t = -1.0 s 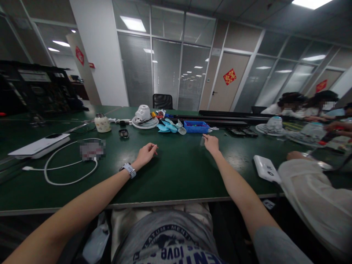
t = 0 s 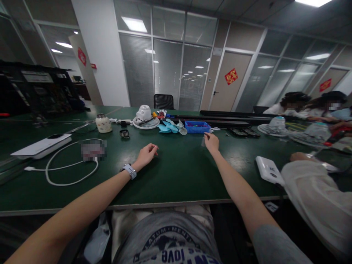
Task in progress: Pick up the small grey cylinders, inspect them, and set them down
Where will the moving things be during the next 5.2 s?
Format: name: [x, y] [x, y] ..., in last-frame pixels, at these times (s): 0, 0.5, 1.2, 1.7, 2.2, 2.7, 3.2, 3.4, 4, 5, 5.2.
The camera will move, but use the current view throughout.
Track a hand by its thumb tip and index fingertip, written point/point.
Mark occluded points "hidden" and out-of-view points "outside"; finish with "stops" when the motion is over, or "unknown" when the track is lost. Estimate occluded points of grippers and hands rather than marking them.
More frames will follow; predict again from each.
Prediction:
small grey metal cylinder: hidden hidden [212, 141] [209, 134] [170, 153] [166, 154] [169, 154] [173, 150] [174, 146] [208, 143] [213, 142]
tiny dark metal nut: hidden hidden hidden hidden hidden [162, 145] [161, 154] [161, 157] stops
left hand: [158, 147]/[158, 149] [158, 147]/[158, 149] [159, 147]/[158, 149] [159, 147]/[158, 150] [166, 151]/[166, 146] [162, 145]/[157, 143] [164, 158]/[161, 151] [160, 151]/[160, 147] [151, 151]/[156, 148] stops
right hand: [206, 136]/[205, 133] [207, 136]/[205, 135] [212, 136]/[215, 134] [203, 135]/[209, 129] [163, 160]/[164, 147] [163, 161]/[164, 146] [166, 157]/[167, 147] [173, 145]/[171, 146] [171, 152]/[171, 141] [202, 135]/[206, 127] [170, 152]/[167, 146]

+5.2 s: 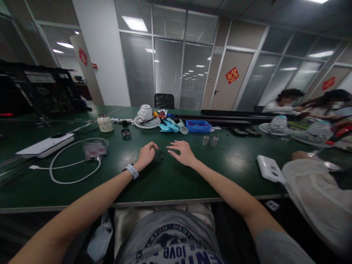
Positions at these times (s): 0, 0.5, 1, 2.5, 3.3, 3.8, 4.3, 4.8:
small grey metal cylinder: [205, 141] [205, 141] [205, 141] [205, 141] [205, 140] [191, 141] [171, 152] [173, 149]
tiny dark metal nut: [162, 157] [193, 144] [215, 135] [214, 136] hidden hidden hidden hidden
left hand: [152, 150]/[158, 149] [152, 150]/[158, 149] [152, 151]/[158, 150] [153, 151]/[158, 151] [153, 151]/[159, 151] [154, 151]/[160, 151] [170, 155]/[173, 148] [165, 153]/[162, 147]
right hand: [171, 151]/[168, 146] [170, 150]/[169, 150] [219, 135]/[217, 135] [216, 135]/[216, 135] [204, 139]/[209, 137] [191, 144]/[189, 139] [170, 157]/[168, 152] [170, 155]/[171, 148]

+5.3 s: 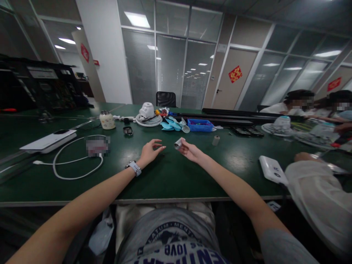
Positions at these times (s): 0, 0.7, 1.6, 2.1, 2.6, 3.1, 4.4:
small grey metal cylinder: [179, 143] [206, 137] [208, 140] stops
small grey metal cylinder: [216, 141] [216, 141] [216, 141] [216, 141] [213, 139] [211, 137] [175, 144]
left hand: [166, 148]/[162, 142] [161, 147]/[162, 144] [159, 144]/[160, 143] [160, 145]/[161, 144] [160, 146]/[161, 145] [160, 146]/[162, 145] [165, 144]/[162, 137]
right hand: [180, 139]/[179, 143] [200, 136]/[203, 135] [166, 159]/[162, 151] [168, 156]/[166, 148] [207, 134]/[208, 132] [206, 136]/[207, 134] [172, 148]/[174, 141]

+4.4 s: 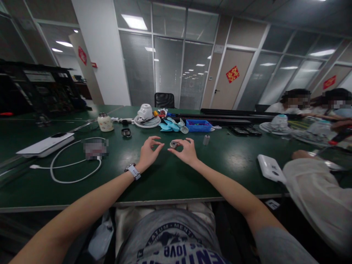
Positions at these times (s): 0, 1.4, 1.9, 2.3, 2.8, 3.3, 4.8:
small grey metal cylinder: [174, 144] [179, 144] [219, 137] [215, 140] stops
tiny dark metal nut: [163, 144] hidden [163, 156] [163, 156] [163, 156] [216, 133] hidden
left hand: [164, 145]/[160, 138] [162, 147]/[161, 145] [154, 149]/[160, 148] [155, 149]/[159, 150] stops
right hand: [171, 149]/[173, 142] [179, 138]/[177, 144] [215, 135]/[218, 133] [209, 132]/[214, 126] [162, 157]/[163, 155] [218, 133]/[217, 132] [201, 138]/[205, 136]

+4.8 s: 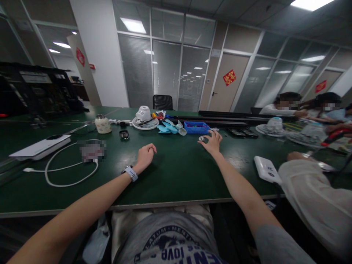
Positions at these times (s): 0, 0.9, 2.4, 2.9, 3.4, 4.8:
small grey metal cylinder: [202, 139] [169, 153] [204, 140] stops
tiny dark metal nut: hidden [165, 146] [161, 158] hidden hidden hidden
left hand: [152, 150]/[156, 153] [164, 148]/[161, 143] [161, 147]/[159, 146] [156, 142]/[155, 144] [156, 143]/[156, 145] [157, 144]/[157, 147]
right hand: [199, 140]/[202, 138] [167, 159]/[167, 150] [201, 140]/[205, 136] [162, 160]/[160, 156] [192, 136]/[191, 136] [212, 141]/[215, 136]

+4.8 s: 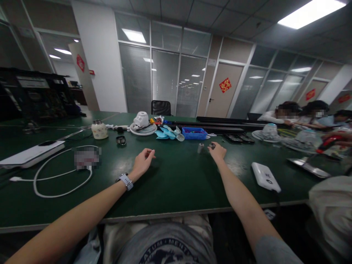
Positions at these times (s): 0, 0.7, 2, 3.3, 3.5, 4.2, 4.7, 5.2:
small grey metal cylinder: [212, 147] [171, 160] [169, 156] [209, 147] stops
tiny dark metal nut: hidden hidden [158, 165] [158, 165] [158, 165] [160, 166] [207, 137] [210, 142]
left hand: [155, 151]/[154, 154] [165, 160]/[165, 154] [160, 157]/[158, 156] [157, 155]/[157, 155] stops
right hand: [210, 147]/[212, 143] [163, 167]/[165, 148] [170, 154]/[173, 147] [208, 145]/[214, 137] [189, 146]/[187, 141] [163, 168]/[159, 167] [209, 141]/[208, 137] [212, 144]/[211, 141]

